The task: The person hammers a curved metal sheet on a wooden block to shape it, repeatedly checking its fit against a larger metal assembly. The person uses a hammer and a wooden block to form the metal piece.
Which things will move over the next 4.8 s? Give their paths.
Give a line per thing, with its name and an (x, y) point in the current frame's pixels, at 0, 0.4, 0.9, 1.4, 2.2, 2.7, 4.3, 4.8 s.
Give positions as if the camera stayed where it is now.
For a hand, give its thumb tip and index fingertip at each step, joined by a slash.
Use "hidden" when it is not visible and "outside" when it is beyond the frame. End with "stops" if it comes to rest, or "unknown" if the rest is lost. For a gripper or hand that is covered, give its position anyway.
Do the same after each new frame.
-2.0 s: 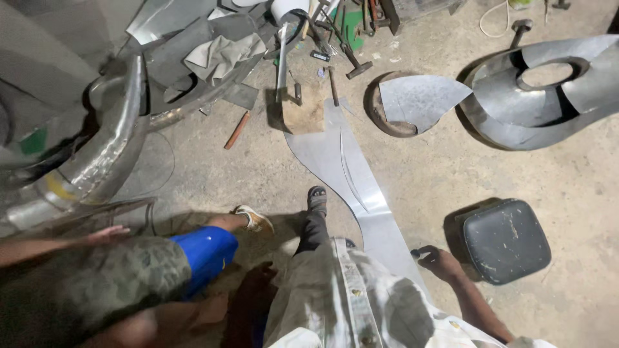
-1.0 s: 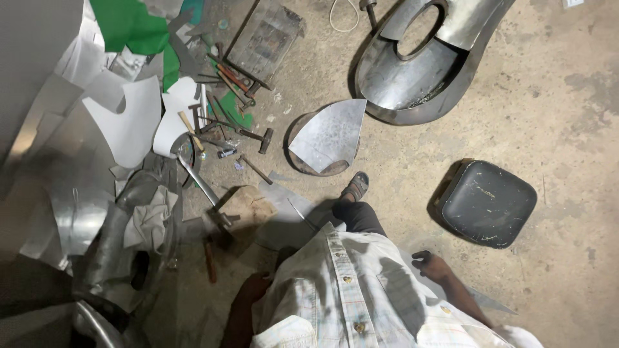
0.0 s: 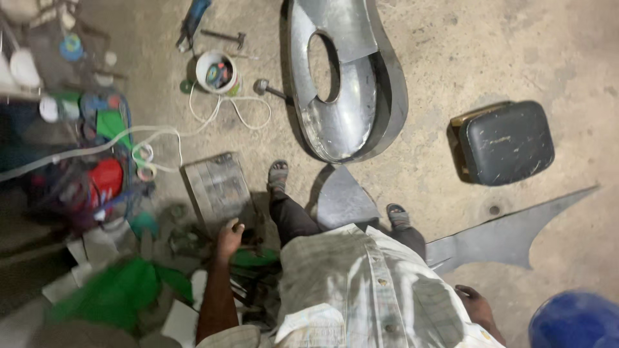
curved triangular metal sheet: (342, 200) (342, 200) (342, 200) (342, 200) (342, 200) (341, 211) (307, 176) (320, 177)
small black marker: (463, 293) (368, 307) (296, 280) hidden hidden hidden hidden hidden
left hand: (253, 217)/(242, 212) (226, 164)/(225, 155) (214, 181)/(224, 171) (250, 217)/(239, 205) (289, 196)/(288, 194) (332, 181)/(330, 184) (288, 143)/(294, 140) unknown
right hand: (444, 283)/(447, 278) (353, 298)/(359, 287) (289, 276)/(293, 276) (265, 278)/(266, 276) (258, 262)/(260, 264) (304, 232)/(309, 232) (298, 286)/(310, 293) (259, 265)/(269, 264)

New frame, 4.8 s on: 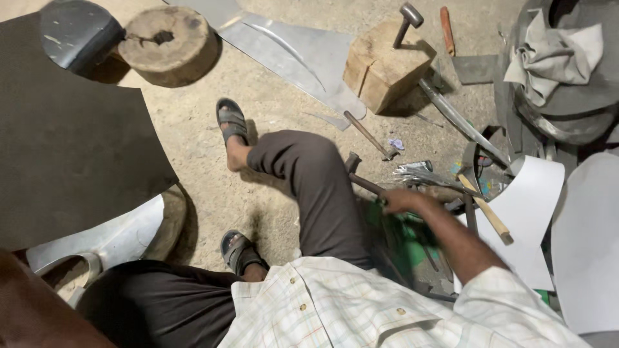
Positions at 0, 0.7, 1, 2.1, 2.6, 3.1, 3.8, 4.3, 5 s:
curved triangular metal sheet: (53, 177) (125, 164) (121, 191) (100, 164) (75, 131) (73, 144) outside outside (170, 111)
square wooden block with metal stake: (387, 66) (387, 66) (385, 61) (331, 128) (302, 128) (291, 125) (298, 130) (246, 119) (260, 116)
right hand: (380, 219)/(372, 204) (403, 30)/(414, 1) (402, 21)/outside (266, 181)/(266, 168) (298, 203)/(288, 194) (263, 205)/(258, 192) (235, 109)/(249, 100) (175, 172)/(169, 137) (199, 146)/(202, 143)

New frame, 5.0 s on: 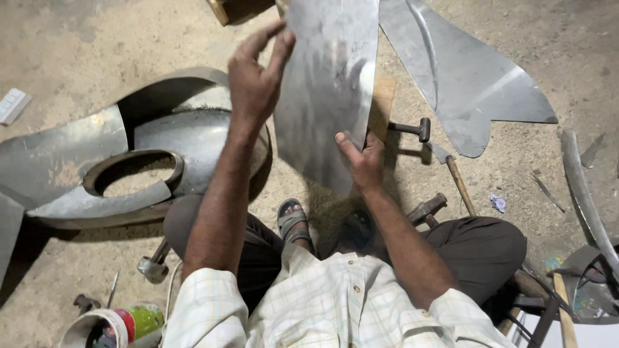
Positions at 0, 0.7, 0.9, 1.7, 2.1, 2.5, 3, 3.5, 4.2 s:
curved triangular metal sheet: (327, 87) (323, 128) (315, 123) (320, 142) (315, 139) (326, 133) (314, 140) (323, 133) (316, 134)
heavy long-headed hammer: (427, 212) (427, 212) (427, 212) (429, 218) (428, 210) (432, 186) (397, 144) (384, 122) (362, 99)
left hand: (282, 41)/(279, 26) (291, 131)/(298, 154) (284, 130)/(289, 156) (285, 138)/(289, 157) (278, 133)/(281, 150) (278, 130)/(289, 157) (271, 146)/(285, 165) (280, 139)/(293, 160) (271, 148)/(289, 163)
right hand: (337, 131)/(337, 128) (373, 129)/(383, 119) (385, 116)/(397, 109) (436, 224)/(448, 223) (429, 223)/(434, 219) (440, 207)/(443, 196) (403, 164)/(401, 176) (379, 146)/(385, 147) (365, 117)/(374, 130)

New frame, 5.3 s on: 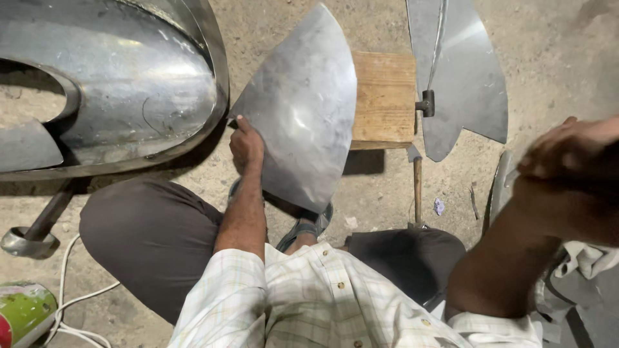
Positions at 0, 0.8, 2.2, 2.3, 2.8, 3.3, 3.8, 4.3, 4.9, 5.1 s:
curved triangular metal sheet: (302, 111) (305, 139) (304, 144) (304, 146) (347, 134) (346, 143) (339, 140) (347, 131) (342, 114) (340, 112)
heavy long-headed hammer: (585, 164) (618, 178) (475, 142) (478, 152) (484, 181) outside (596, 154) (495, 103) (537, 134) (518, 115)
left hand: (238, 114)/(249, 133) (242, 112)/(248, 131) (237, 113)/(240, 133) (241, 112)/(244, 134) (306, 92)/(290, 118) (300, 95)/(292, 119) (294, 93)/(284, 115) (294, 86)/(289, 117) (284, 77)/(281, 103) (282, 79)/(280, 105)
right hand: outside/(578, 158) outside/(603, 155) (464, 172)/(438, 170) (465, 180)/(442, 178) (470, 199)/(454, 202) (593, 182)/(569, 145) (584, 180)/(543, 174) (489, 121)/(463, 125) (530, 134)/(492, 126) (502, 135)/(474, 142)

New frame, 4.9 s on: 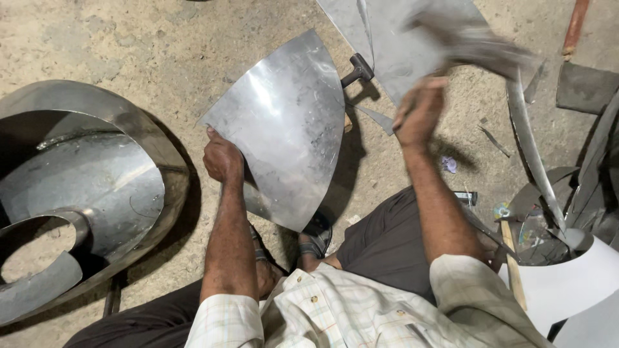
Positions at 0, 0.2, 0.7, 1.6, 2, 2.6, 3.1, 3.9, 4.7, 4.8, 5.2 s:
curved triangular metal sheet: (285, 128) (282, 127) (290, 150) (299, 141) (307, 139) (283, 118) (285, 120) (283, 125) (283, 127) (288, 123) (282, 123)
heavy long-headed hammer: (462, 53) (444, 39) (458, 24) (492, 7) (396, 28) (444, 108) (581, 44) (380, 61) (429, 10) (494, 1) (462, 43)
left hand: (207, 128)/(225, 147) (208, 130)/(227, 149) (234, 145)/(237, 171) (233, 122)/(239, 146) (246, 117)/(247, 137) (228, 131)/(239, 153) (243, 139)/(243, 147) (240, 140)/(239, 156) (239, 139)/(238, 158) (244, 136)/(242, 150) (233, 138)/(240, 164)
right hand: (449, 61)/(416, 68) (437, 70)/(417, 91) (438, 49)/(411, 64) (477, 42)/(450, 63) (387, 44)/(403, 14) (433, 131)/(423, 147) (453, 54)/(458, 37) (367, 103)/(375, 95) (405, 82)/(421, 73) (432, 60)/(454, 49) (419, 97)/(431, 84)

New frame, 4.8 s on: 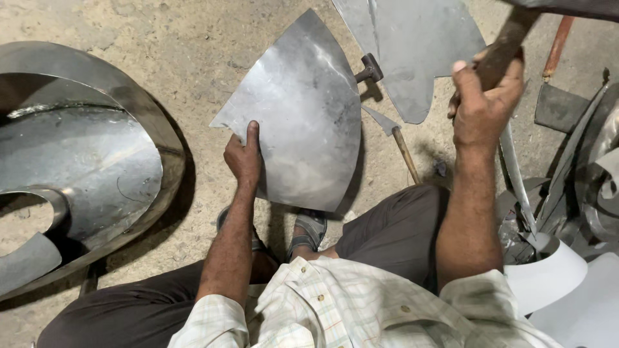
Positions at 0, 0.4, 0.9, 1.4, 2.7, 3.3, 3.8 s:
curved triangular metal sheet: (298, 116) (291, 115) (266, 109) (256, 108) (247, 118) (247, 119) (261, 127)
heavy long-headed hammer: (522, 21) (476, 56) (555, 98) (392, 97) (443, 61) (358, 69) (316, 91)
left hand: (254, 124)/(248, 139) (240, 126)/(244, 153) (213, 126)/(229, 152) (204, 120)/(219, 150) (205, 147)/(231, 158) (201, 145)/(225, 155) (216, 153)/(224, 156)
right hand: (458, 68)/(478, 60) (431, 102)/(442, 91) (491, 102)/(509, 91) (383, 140)/(392, 133) (439, 135)/(409, 123) (368, 110)/(367, 124) (324, 117)/(322, 103)

